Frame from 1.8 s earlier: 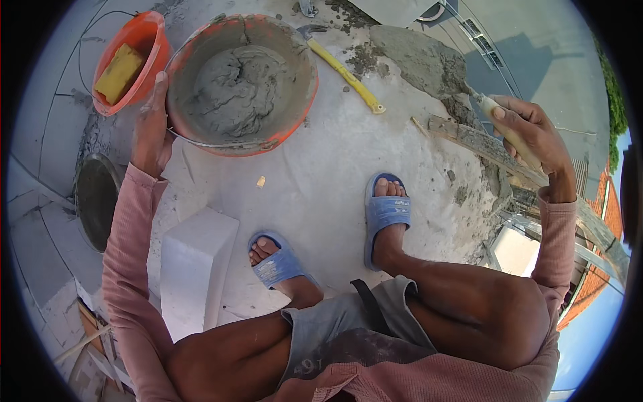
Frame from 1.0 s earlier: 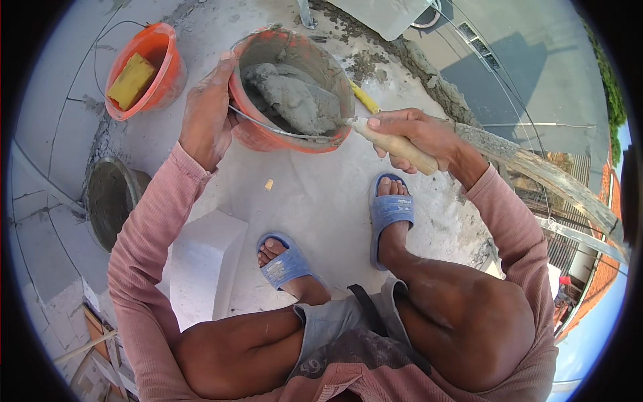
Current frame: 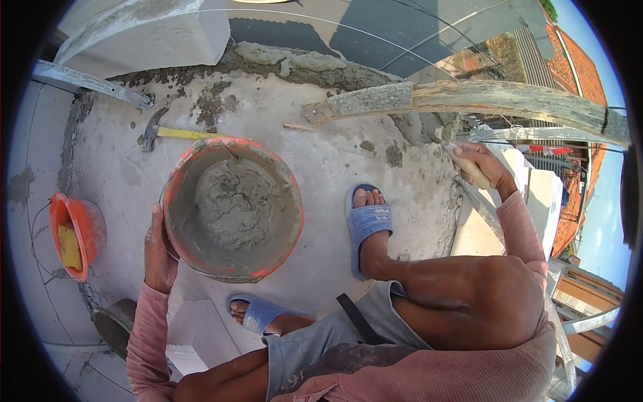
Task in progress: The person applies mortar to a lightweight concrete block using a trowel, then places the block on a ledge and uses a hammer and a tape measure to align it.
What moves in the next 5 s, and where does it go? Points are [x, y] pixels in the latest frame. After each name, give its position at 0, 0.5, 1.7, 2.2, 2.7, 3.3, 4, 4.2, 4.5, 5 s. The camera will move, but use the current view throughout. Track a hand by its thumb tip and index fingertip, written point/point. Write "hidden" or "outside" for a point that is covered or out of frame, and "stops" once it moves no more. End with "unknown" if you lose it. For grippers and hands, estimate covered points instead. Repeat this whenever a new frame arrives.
orange bucket of mortar: [233, 209] [230, 212] [257, 192] [260, 199] [255, 198] [238, 195] [200, 195] [207, 193] [208, 195] [229, 191]
wooden-handled trowel: [450, 150] hidden [380, 187] [309, 193] [311, 211] [349, 205] [435, 106] [448, 113] [453, 111] [453, 123]
left hand: [152, 203]/[176, 198] [158, 199]/[180, 203] [182, 157]/[195, 157] [195, 156]/[210, 153] [183, 158]/[203, 162] [159, 166]/[174, 170] [138, 178]/[155, 171] [140, 176]/[159, 171] [142, 178]/[160, 173] [150, 166]/[167, 168]
right hand: [458, 146]/[448, 145] [417, 107]/[418, 91] [419, 200]/[404, 193] [329, 212]/[323, 187] [347, 223]/[335, 214] [385, 226]/[369, 213] [443, 122]/[443, 107] [452, 125]/[453, 111] [460, 123]/[461, 111] [458, 138]/[455, 135]

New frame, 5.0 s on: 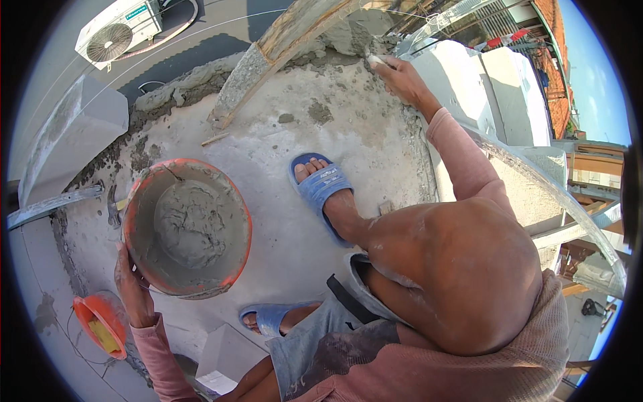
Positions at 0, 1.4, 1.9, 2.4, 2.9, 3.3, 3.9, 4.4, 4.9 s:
wooden-handled trowel: [364, 52] [261, 200] [350, 134] [372, 34] [383, 37] [388, 47] [355, 140] [258, 164] [243, 188]
left hand: [118, 243]/[133, 237] [130, 222]/[149, 215] [119, 243]/[138, 240] [119, 247]/[138, 245] [120, 246]/[139, 245] [123, 244]/[142, 241] [125, 231]/[142, 227] [125, 228]/[147, 221] [131, 221]/[150, 203]
right hand: [375, 63]/[374, 63] [284, 190]/[302, 192] [385, 119]/[383, 131] [384, 44]/[379, 26] [393, 49]/[391, 35] [391, 52]/[392, 45] [384, 132]/[381, 144] [312, 171]/[288, 152] [277, 179]/[264, 157]

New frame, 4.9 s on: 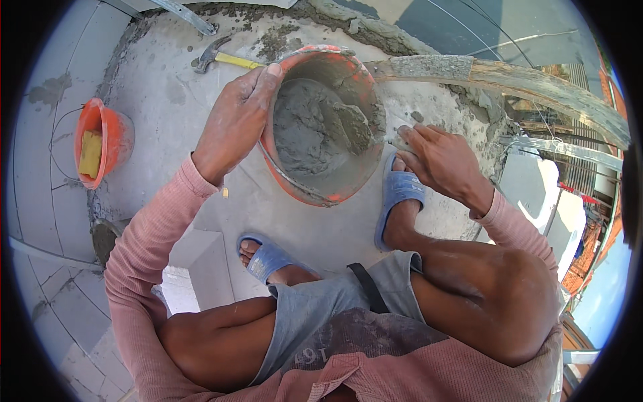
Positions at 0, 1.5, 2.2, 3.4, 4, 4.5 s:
orange bucket of mortar: [321, 126] [255, 152] [227, 170] [231, 166] stops
wooden-handled trowel: [370, 135] [348, 66] [293, 3] [287, 21] [310, 27] [316, 82]
left hand: [277, 64]/[295, 71] [175, 147]/[193, 152] [156, 172]/[172, 172] [159, 169]/[176, 171] [161, 170]/[179, 172] [163, 165]/[182, 169]
right hand: [404, 153]/[407, 129] [357, 100]/[345, 99] [282, 27]/[304, 13] [277, 41]/[295, 34] [303, 35]/[308, 40] [344, 120]/[339, 95]

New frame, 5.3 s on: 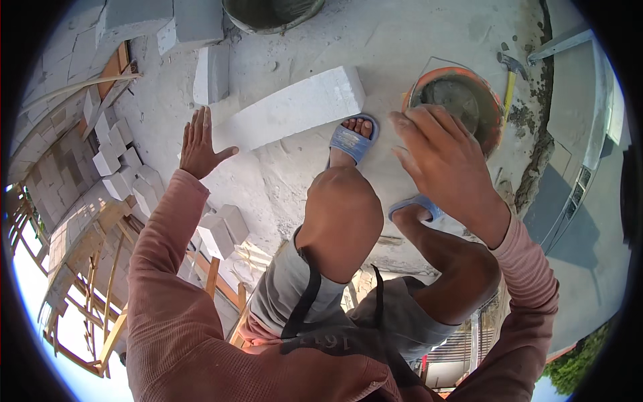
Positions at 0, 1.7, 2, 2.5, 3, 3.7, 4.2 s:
long white concrete block: [291, 109] [557, 302] [590, 291] [566, 299] [544, 256] [534, 231] [534, 232]
right hand: [407, 147]/[398, 116] [519, 359]/[572, 342] [543, 359]/[582, 342] [528, 345]/[559, 336] [502, 315]/[533, 305] [497, 289]/[528, 280] [492, 282]/[523, 273]

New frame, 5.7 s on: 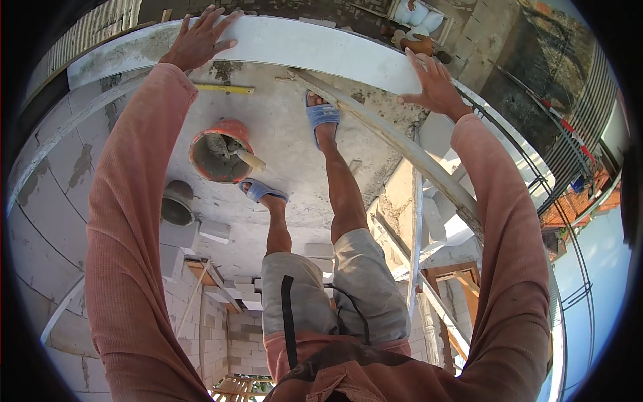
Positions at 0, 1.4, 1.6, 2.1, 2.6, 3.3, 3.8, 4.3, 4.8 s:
long white concrete block: [321, 48] [345, 51] [335, 48] [338, 47] [341, 49] [372, 72] [359, 59] [345, 47] [350, 37]
yellow-handled claw hammer: [221, 88] [221, 88] [221, 88] [221, 88] [221, 88] [221, 88] [221, 88] [207, 84] [330, 131]
left hand: [231, 39]/[238, 9] [229, 34]/[236, 8] [277, 34]/[276, 3] [328, 40]/[314, 13] [330, 47]/[329, 17] [328, 40]/[336, 18] [309, 49]/[322, 13] [328, 30]/[342, 6] unknown
right hand: [403, 90]/[413, 46] [426, 78]/[445, 69] [427, 77]/[444, 69] [432, 79]/[443, 73] [429, 79]/[446, 75] [272, 161]/[284, 152] [226, 111]/[229, 102] [225, 94]/[227, 82] [337, 154]/[345, 149]

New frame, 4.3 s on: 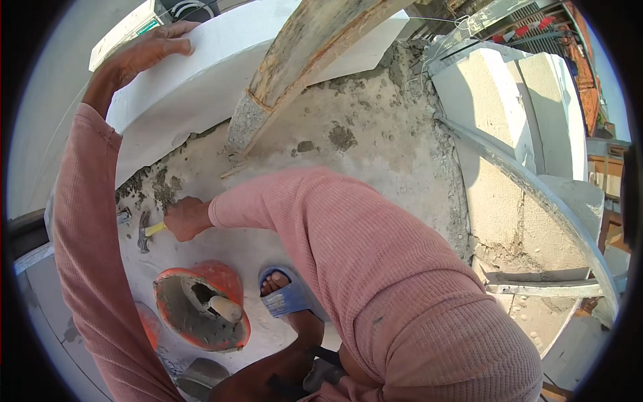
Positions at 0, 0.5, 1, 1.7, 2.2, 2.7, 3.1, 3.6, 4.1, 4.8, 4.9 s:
long white concrete block: [241, 65] [247, 61] [253, 57] [256, 53] [225, 63] [182, 83] [217, 80] [193, 91] [194, 96] [234, 64] [241, 65]
yellow-handled claw hammer: [157, 228] [320, 205] [495, 64] [445, 31] [430, 17] [390, 21] [454, 160] [205, 237] [179, 212] [374, 179] [408, 160]
right hand: [180, 233]/[180, 219] [355, 224]/[367, 212] [489, 80]/[491, 57] [465, 67]/[467, 44] [455, 63]/[453, 43] [409, 62]/[409, 39] [449, 194]/[439, 182] [244, 213]/[235, 202] [199, 185]/[189, 176] [377, 192]/[362, 198] [403, 167]/[389, 171]

